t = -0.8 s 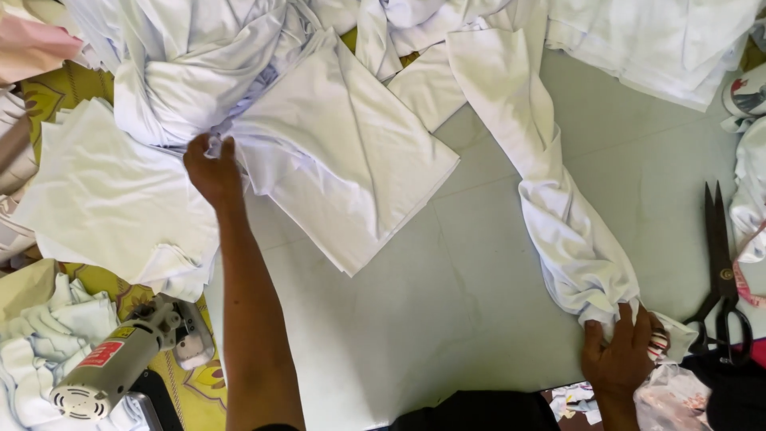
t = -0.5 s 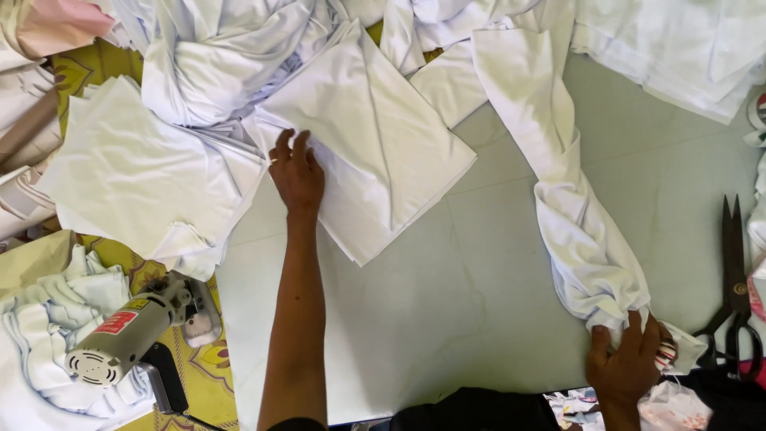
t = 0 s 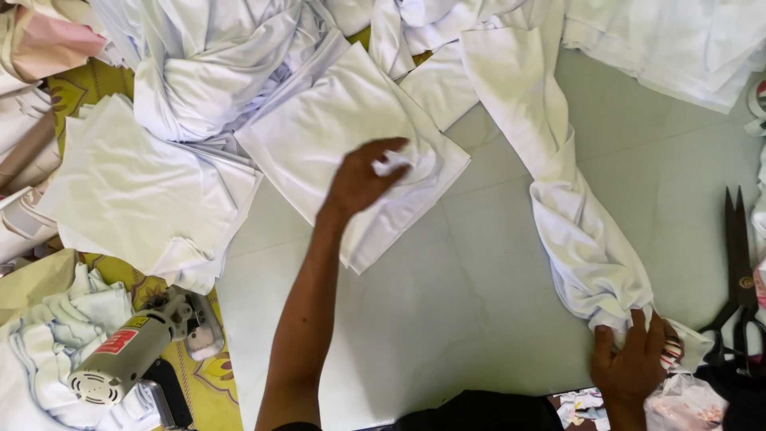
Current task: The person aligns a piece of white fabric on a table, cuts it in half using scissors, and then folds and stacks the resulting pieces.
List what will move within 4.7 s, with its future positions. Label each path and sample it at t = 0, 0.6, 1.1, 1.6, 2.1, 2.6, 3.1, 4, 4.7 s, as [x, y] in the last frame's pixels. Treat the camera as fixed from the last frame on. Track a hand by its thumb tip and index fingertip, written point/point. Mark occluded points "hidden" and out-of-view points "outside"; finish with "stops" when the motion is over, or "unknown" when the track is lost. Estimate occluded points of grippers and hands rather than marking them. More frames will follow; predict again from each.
long white fabric piece: [559, 182] [553, 187] [556, 187] [592, 384] [597, 375] [414, 317] [411, 316] [403, 310] [409, 356]
left hand: [400, 167]/[400, 140] [403, 196]/[382, 158] [422, 198]/[395, 160] [489, 283]/[557, 250] [419, 349]/[406, 345] outside [339, 356]/[337, 351] [356, 370]/[357, 366] outside/[398, 412]
right hand: [607, 327]/[638, 312] [602, 327]/[634, 311] [618, 333]/[639, 316] outside outside [657, 304]/[654, 296] [559, 323]/[550, 318] [548, 330]/[543, 327] [489, 365]/[482, 327]

